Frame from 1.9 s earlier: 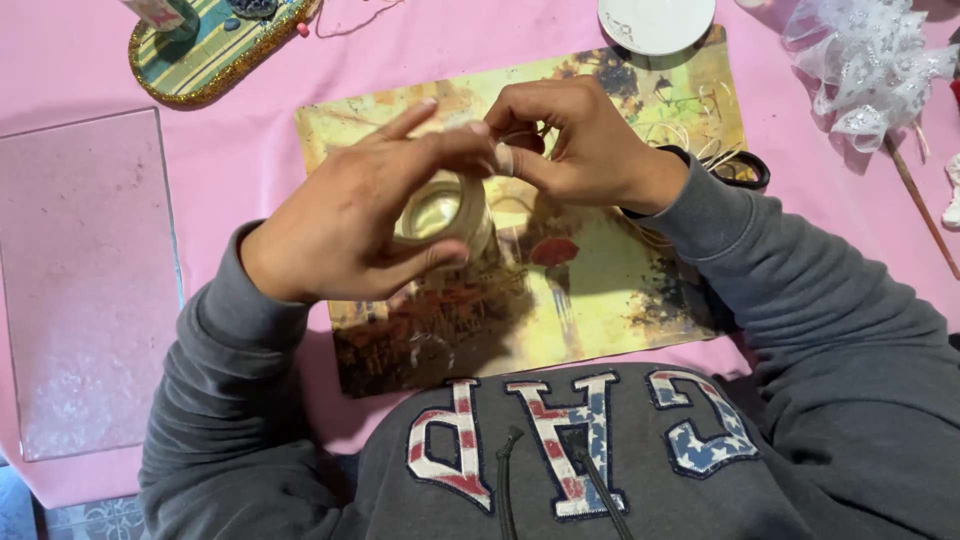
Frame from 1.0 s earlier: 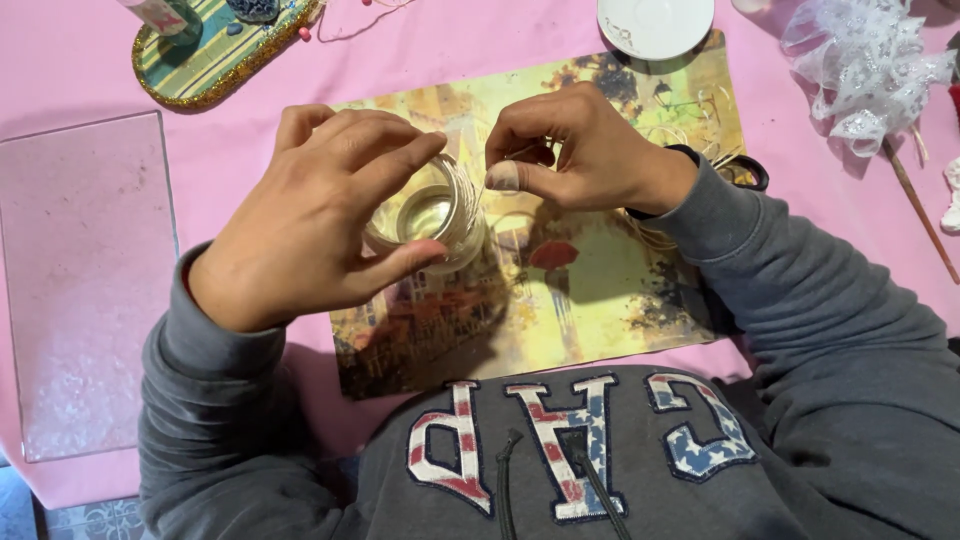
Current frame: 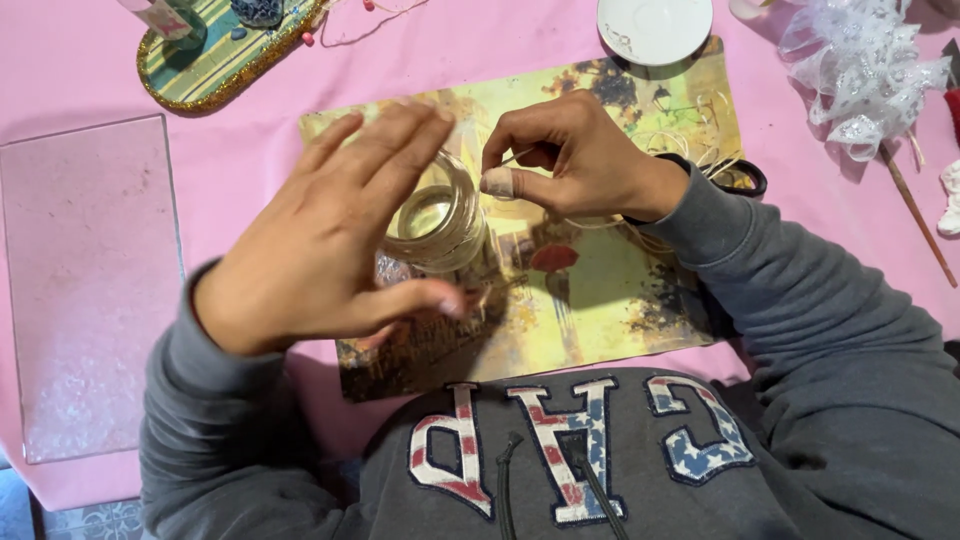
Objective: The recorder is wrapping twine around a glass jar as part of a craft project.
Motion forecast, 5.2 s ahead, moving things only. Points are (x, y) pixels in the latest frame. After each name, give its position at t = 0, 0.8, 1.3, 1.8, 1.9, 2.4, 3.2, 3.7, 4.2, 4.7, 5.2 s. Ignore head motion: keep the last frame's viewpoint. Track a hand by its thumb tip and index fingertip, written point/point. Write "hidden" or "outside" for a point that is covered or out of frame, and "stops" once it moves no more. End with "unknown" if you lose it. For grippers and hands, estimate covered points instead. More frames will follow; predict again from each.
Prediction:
glass jar: (430, 216) (433, 213) (430, 208) (435, 214) (435, 211) (435, 214) (431, 201) stops
beige twine: (507, 162) (508, 165) (507, 154) (504, 161) (503, 161) (504, 165) (506, 160) (509, 158) (510, 158) (513, 159) (523, 149)
left hand: (460, 319)/(446, 121) (447, 284)/(466, 136) (453, 244)/(446, 137) (449, 286)/(479, 142) (460, 265)/(479, 145) (461, 303)/(482, 132) (437, 236)/(466, 140) (452, 234)/(472, 138) (460, 222)/(471, 131) (482, 214)/(472, 142) (470, 197)/(467, 143)
right hand: (480, 182)/(488, 179) (482, 186)/(487, 185) (482, 173)/(490, 169) (485, 175)/(494, 176) (482, 176)/(491, 176) (483, 183)/(489, 182) (488, 179)/(496, 176) (491, 176)/(499, 170) (488, 178)/(502, 171) (489, 179)/(503, 172) (489, 167)/(497, 161)

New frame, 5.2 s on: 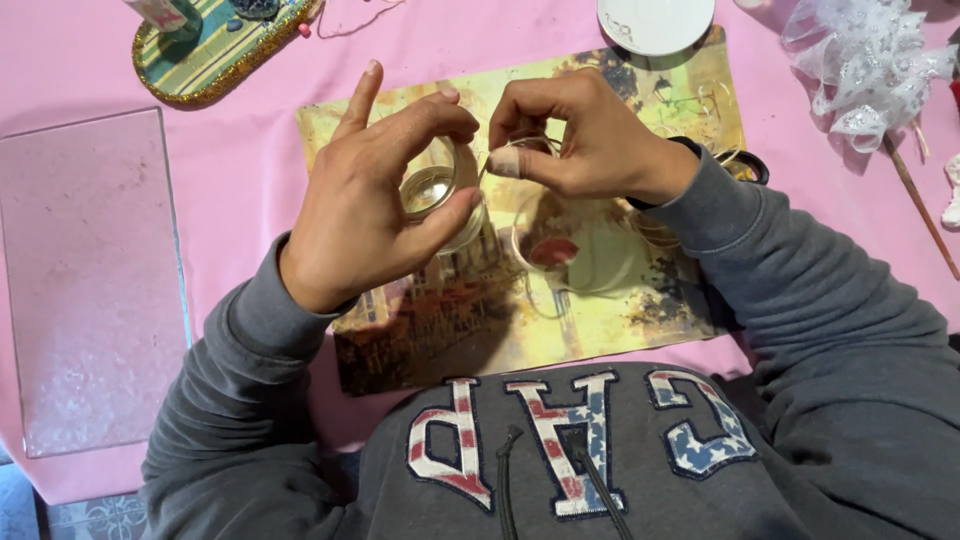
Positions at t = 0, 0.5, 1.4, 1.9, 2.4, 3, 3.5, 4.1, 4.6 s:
beige twine: (522, 141) (528, 132) (531, 116) (525, 120) (514, 134) (513, 143) (514, 133) (514, 133) (513, 121)
left hand: (469, 189)/(466, 134) (462, 244)/(489, 119) (436, 230)/(471, 150) (452, 213)/(465, 162) (468, 266)/(460, 100) (415, 233)/(452, 115) (436, 229)/(467, 146) (421, 236)/(477, 143) (456, 219)/(463, 118)
right hand: (488, 160)/(496, 153) (488, 157)/(493, 155) (497, 146)/(502, 149) (485, 148)/(488, 152) (479, 156)/(482, 157) (478, 167)/(488, 173) (483, 154)/(489, 155) (480, 142)/(480, 142) (489, 138)/(480, 142)

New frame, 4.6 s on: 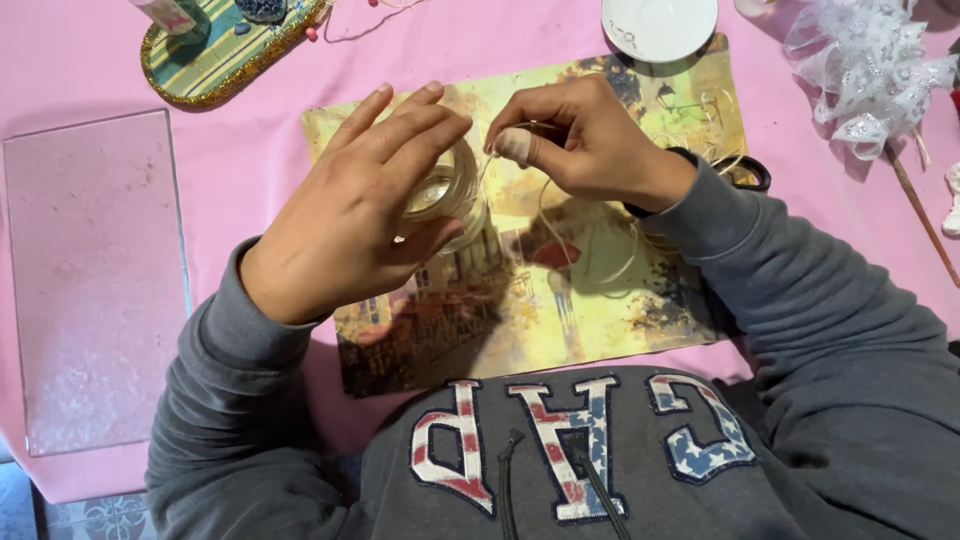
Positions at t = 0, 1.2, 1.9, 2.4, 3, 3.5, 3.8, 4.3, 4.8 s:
beige twine: (519, 126) (684, 138) (719, 191) (719, 191) (485, 185) (512, 154) (522, 150) stops
left hand: (460, 223)/(469, 123) (433, 218)/(464, 134) (437, 221)/(466, 137) (428, 221)/(467, 135) (425, 225)/(472, 149) (430, 230)/(489, 170) (454, 270)/(491, 170) (463, 241)/(492, 155) (457, 223)/(504, 136)
right hand: (495, 142)/(485, 146) (799, 93)/(805, 143) (463, 208)/(487, 142) (479, 209)/(503, 182) (491, 184)/(499, 177) (485, 173)/(507, 166) (493, 170)/(501, 168) (490, 178)/(483, 135) (495, 172)/(473, 127)

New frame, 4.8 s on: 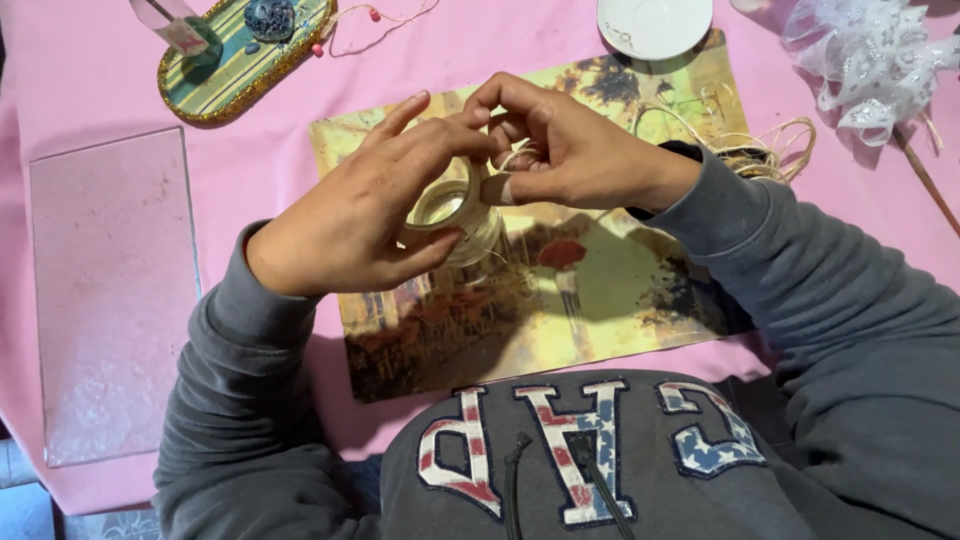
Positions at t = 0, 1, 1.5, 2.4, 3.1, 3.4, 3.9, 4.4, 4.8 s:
glass jar: (447, 206) (435, 197) (440, 202) (448, 212) (455, 225) (449, 230) (458, 217) stops
beige twine: (518, 156) (499, 163) (504, 168) (734, 199) stops
left hand: (457, 233)/(499, 147) (426, 246)/(393, 120) (432, 248)/(413, 129) (438, 293)/(400, 124) (443, 276)/(402, 153) (430, 302)/(381, 218) (405, 288)/(388, 228) (418, 304)/(407, 255) (400, 277)/(401, 245)
right hand: (494, 182)/(470, 139) (472, 228)/(447, 127) (478, 225)/(440, 139) (495, 247)/(448, 138) (496, 249)/(474, 155) (515, 266)/(506, 204) (550, 239)/(520, 198) (551, 255)/(519, 214) (553, 258)/(519, 194)

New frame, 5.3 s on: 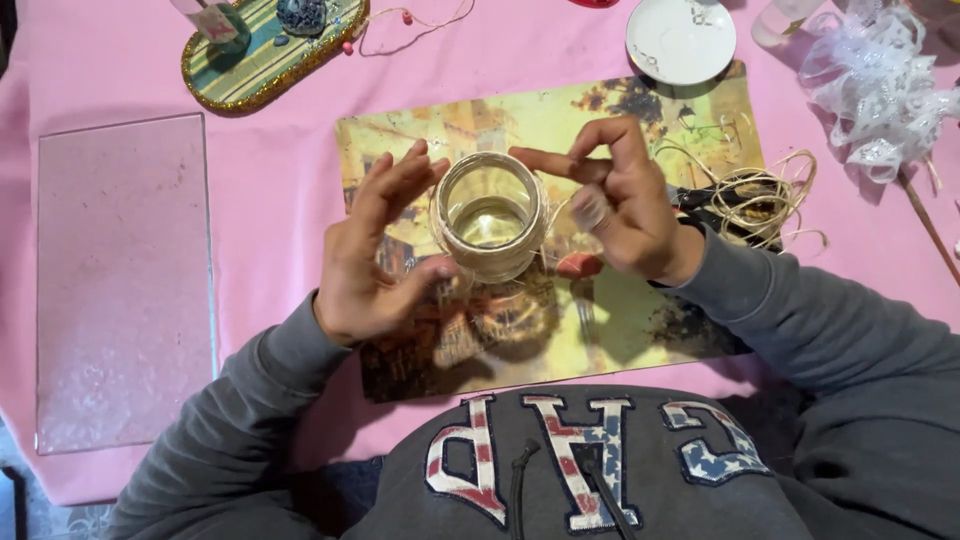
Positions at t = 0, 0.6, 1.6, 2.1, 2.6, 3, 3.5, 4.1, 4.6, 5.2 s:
glass jar: (489, 216) (491, 222) (490, 223) (487, 223) (488, 227) (478, 222) stops
beige twine: (754, 202) (754, 202) (572, 209) (557, 199) (574, 194) (549, 194) (560, 179) (561, 178) (545, 191) (536, 197)
left hand: (456, 265)/(421, 165) (492, 297)/(431, 143) (516, 281)/(494, 155) (490, 300)/(509, 160) (507, 360)/(503, 145) (492, 259)/(496, 157) (473, 267)/(513, 182) (492, 253)/(485, 144) (476, 258)/(507, 164) (498, 260)/(513, 178)
right hand: (567, 192)/(571, 171) (558, 218)/(553, 140) (565, 223)/(567, 208) (538, 206)/(539, 201) (533, 211)/(537, 212) (538, 194)/(538, 204) (523, 198)/(524, 193) (525, 192)/(526, 194) (525, 195)/(529, 193) (521, 197)/(526, 200)

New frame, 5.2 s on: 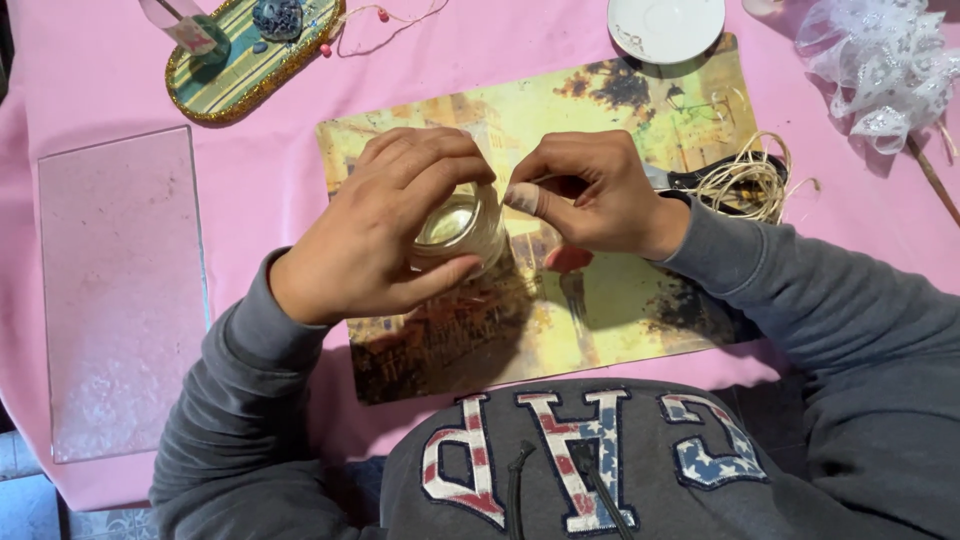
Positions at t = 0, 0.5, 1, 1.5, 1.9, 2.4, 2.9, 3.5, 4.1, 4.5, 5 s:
glass jar: (454, 220) (453, 231) (454, 230) (456, 230) (457, 227) (459, 225) (456, 226) (455, 230) (457, 237) (461, 246) (468, 241)
beige twine: (507, 195) (526, 198) (527, 197) (526, 194) (525, 185) (502, 219) (499, 223) (527, 187) (525, 172) (528, 192) (525, 192)
left hand: (481, 259)/(492, 174) (472, 265)/(485, 168) (463, 264)/(485, 203) (473, 260)/(480, 202) (487, 246)/(493, 176) (492, 258)/(470, 171) (485, 257)/(470, 177) (488, 269)/(484, 187) (487, 276)/(492, 198) (493, 345)/(494, 159) (496, 282)/(480, 187)
right hand: (506, 191)/(512, 194) (503, 219)/(519, 203) (499, 219)/(515, 207) (501, 214)/(512, 203) (507, 200)/(512, 192) (520, 216)/(494, 215) (522, 227)/(490, 218) (499, 206)/(507, 194) (500, 186)/(511, 180) (509, 207)/(517, 198) (500, 211)/(510, 201)

